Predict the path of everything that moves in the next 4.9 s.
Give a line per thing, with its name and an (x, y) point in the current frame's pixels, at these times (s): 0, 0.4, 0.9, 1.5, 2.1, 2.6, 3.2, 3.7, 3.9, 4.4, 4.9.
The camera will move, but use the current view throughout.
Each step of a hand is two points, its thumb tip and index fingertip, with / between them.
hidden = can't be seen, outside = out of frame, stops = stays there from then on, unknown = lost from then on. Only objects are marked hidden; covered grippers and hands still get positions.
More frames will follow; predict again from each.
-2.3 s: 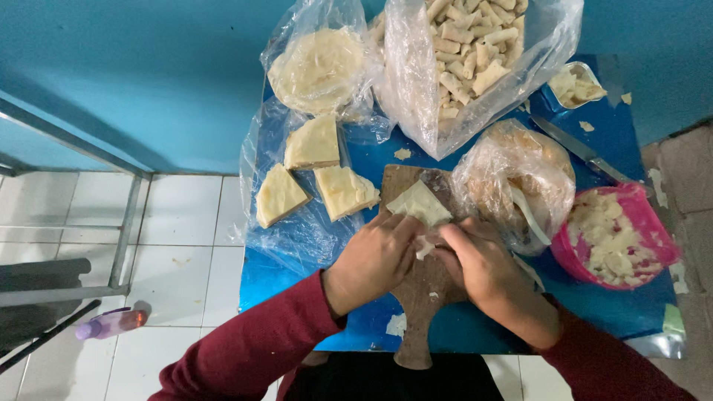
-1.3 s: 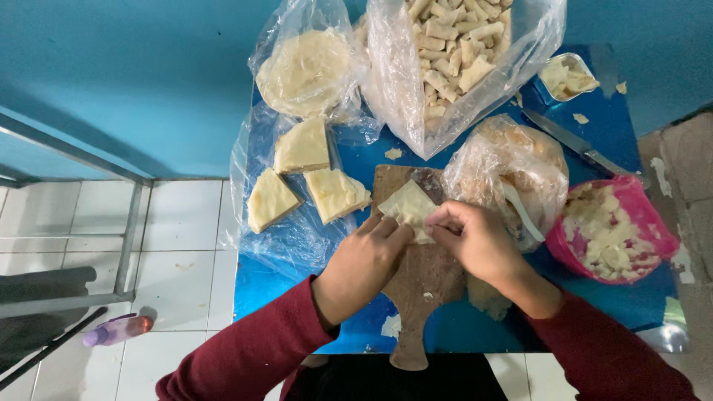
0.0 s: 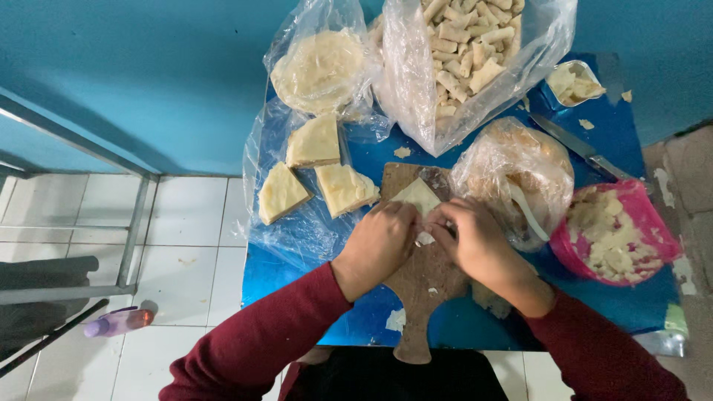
white plastic spoon: (527, 214) (527, 214) (527, 214) (527, 214) (527, 214) (532, 182) (537, 183) (541, 191) (552, 189) (446, 223) (440, 224)
spring roll wrapper: (419, 203) (420, 200) (419, 197) (431, 182) hidden hidden hidden hidden hidden hidden hidden
left hand: (415, 227)/(410, 221) (410, 234)/(412, 222) (409, 228)/(412, 215) (408, 225)/(400, 218) (408, 227)/(398, 221) (411, 226)/(403, 220) (406, 226)/(404, 215) (401, 229)/(401, 212) stops
right hand: (430, 226)/(434, 222) (436, 224)/(425, 217) (432, 218)/(427, 213) (442, 187)/(443, 176) (531, 158)/(537, 155) (536, 195)/(539, 175) (560, 179)/(560, 178) (572, 191)/(571, 186) (590, 192)/(588, 188) (477, 231)/(474, 220) (473, 235)/(469, 224)

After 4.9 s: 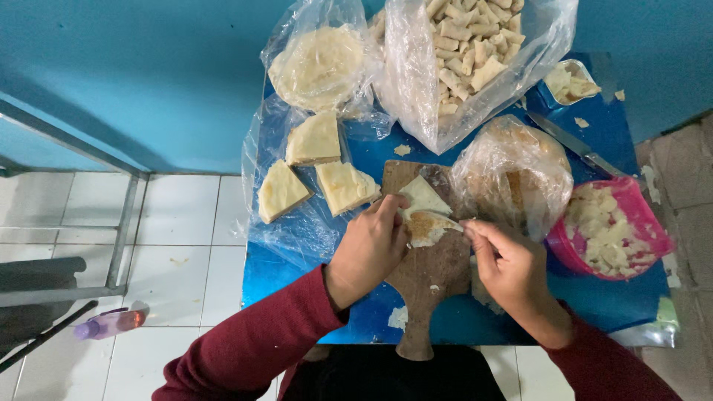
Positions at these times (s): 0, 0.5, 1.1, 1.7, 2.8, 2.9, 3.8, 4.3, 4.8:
white plastic spoon: (440, 222) (548, 197) (537, 201) stops
spring roll wrapper: (422, 208) (425, 210) (422, 209) (421, 207) (420, 203) (420, 200) (418, 193) (415, 192) (448, 167)
left hand: (401, 229)/(403, 205) (408, 222)/(408, 198) (411, 227)/(416, 203) (408, 241)/(414, 229) (405, 236)/(409, 221) (405, 234)/(410, 217) (405, 224)/(410, 211) (401, 222)/(402, 208) (401, 217)/(397, 209)
right hand: (473, 232)/(468, 221) (576, 215)/(582, 201) (440, 235)/(442, 226) (434, 244)/(431, 231) (430, 231)/(422, 224) (425, 229)/(422, 221) (432, 212)/(426, 206) (436, 212)/(423, 200) (455, 179)/(458, 164)

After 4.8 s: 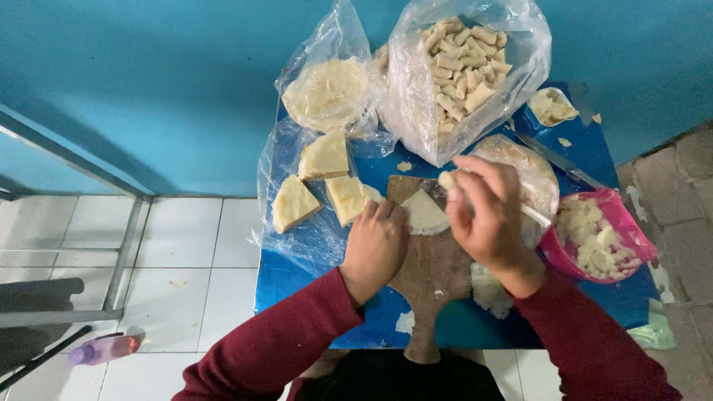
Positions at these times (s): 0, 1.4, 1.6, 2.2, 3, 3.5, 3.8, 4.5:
white plastic spoon: (534, 214) (534, 214) (536, 213) (520, 194) (461, 212) (464, 212) (517, 210) (517, 210)
left hand: (404, 229)/(400, 222) (452, 200)/(465, 189) (437, 209)/(445, 198) (457, 162)/(472, 148) (403, 228)/(395, 219) (414, 218)/(409, 218) (421, 217)/(416, 211) (423, 219)/(427, 204)
right hand: (454, 190)/(456, 177) (536, 217)/(537, 198) (525, 223)/(543, 207) (528, 193)/(517, 182) (491, 213)/(478, 207) (489, 237)/(481, 226) (509, 239)/(515, 214) (442, 224)/(448, 218)

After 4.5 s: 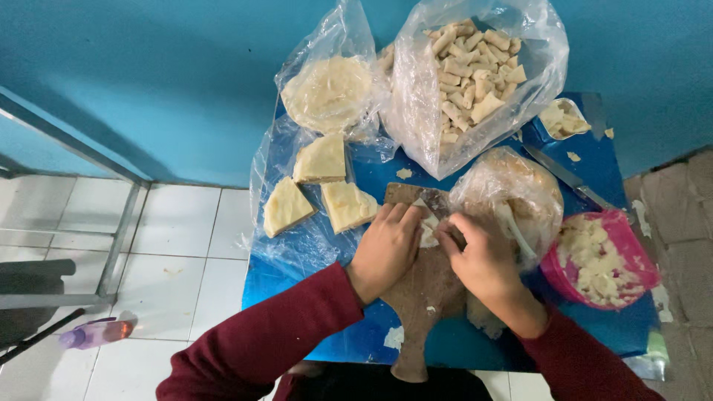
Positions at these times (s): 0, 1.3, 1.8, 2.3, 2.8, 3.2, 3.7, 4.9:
spring roll wrapper: (427, 225) (423, 218) (424, 216) (426, 210) (425, 210) (423, 209) (419, 200) hidden
left hand: (420, 230)/(424, 214) (417, 250)/(418, 228) (418, 226)/(411, 211) (406, 235)/(411, 218) (402, 230)/(411, 216) (403, 223)/(407, 209) (398, 218)/(400, 204) (441, 239)/(445, 220)
right hand: (440, 235)/(446, 229) (435, 228)/(435, 223) (431, 225)/(436, 224) (428, 219)/(429, 213) (427, 218)/(432, 215) (429, 213)/(429, 206) (435, 213)/(423, 202) (513, 249)/(539, 224)

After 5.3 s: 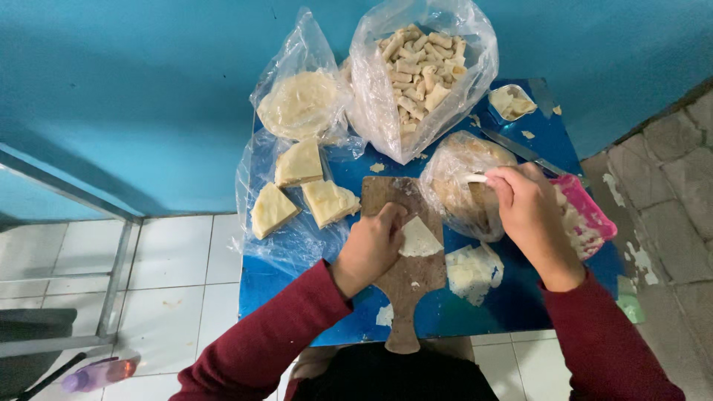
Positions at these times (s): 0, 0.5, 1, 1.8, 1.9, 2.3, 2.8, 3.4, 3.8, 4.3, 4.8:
white plastic spoon: (478, 178) (475, 174) (501, 181) (419, 243) (437, 228) (487, 203) stops
left hand: (399, 229)/(402, 212) (391, 233)/(392, 222) (390, 238)/(393, 222) (387, 237)/(391, 218) (388, 239)/(391, 216) (388, 240)/(392, 215) (391, 237)/(392, 211) (399, 240)/(400, 212) (398, 236)/(406, 215) (402, 248)/(407, 226) (393, 265)/(403, 245)
right hand: (491, 179)/(489, 173) (471, 175)/(474, 167) (530, 164)/(524, 175) (439, 255)/(442, 246) (461, 240)/(464, 231) (444, 266)/(428, 262) (382, 335)/(383, 323) (414, 245)/(414, 240) (427, 251)/(428, 243) (423, 249)/(426, 237) (434, 264)/(416, 250)

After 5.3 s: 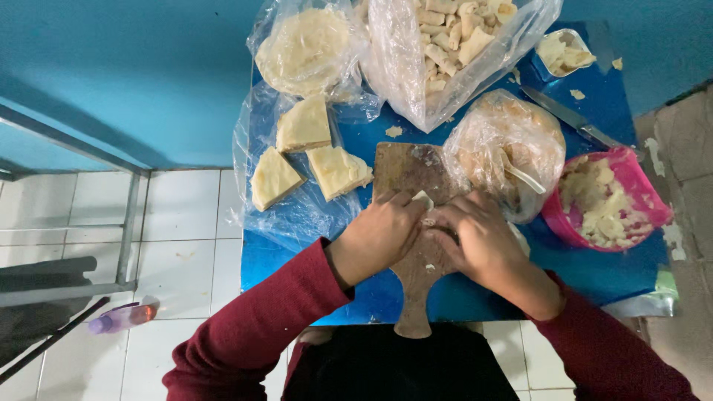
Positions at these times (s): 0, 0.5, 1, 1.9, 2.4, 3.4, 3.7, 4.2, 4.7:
spring roll wrapper: (424, 207) (423, 210) (425, 200) (424, 198) (424, 185) hidden hidden hidden hidden
thin stack of pastry wrappers: (274, 177) (274, 177) (274, 177) (274, 177) (276, 177) (280, 177) (276, 179) (406, 188) (403, 186)
left hand: (419, 226)/(421, 210) (407, 224)/(416, 211) (407, 217)/(419, 201) (409, 212)/(414, 203) (310, 178)/(330, 157) (284, 170)/(282, 167) (273, 191)/(273, 181) (391, 149)/(421, 162) (413, 210)/(400, 146)
right hand: (436, 231)/(435, 219) (438, 218)/(432, 208) (430, 208)/(429, 203) (429, 206)/(429, 200) (435, 197)/(430, 181) (450, 74)/outside (438, 145)/(447, 92) (419, 209)/(420, 190) (423, 206)/(420, 195)

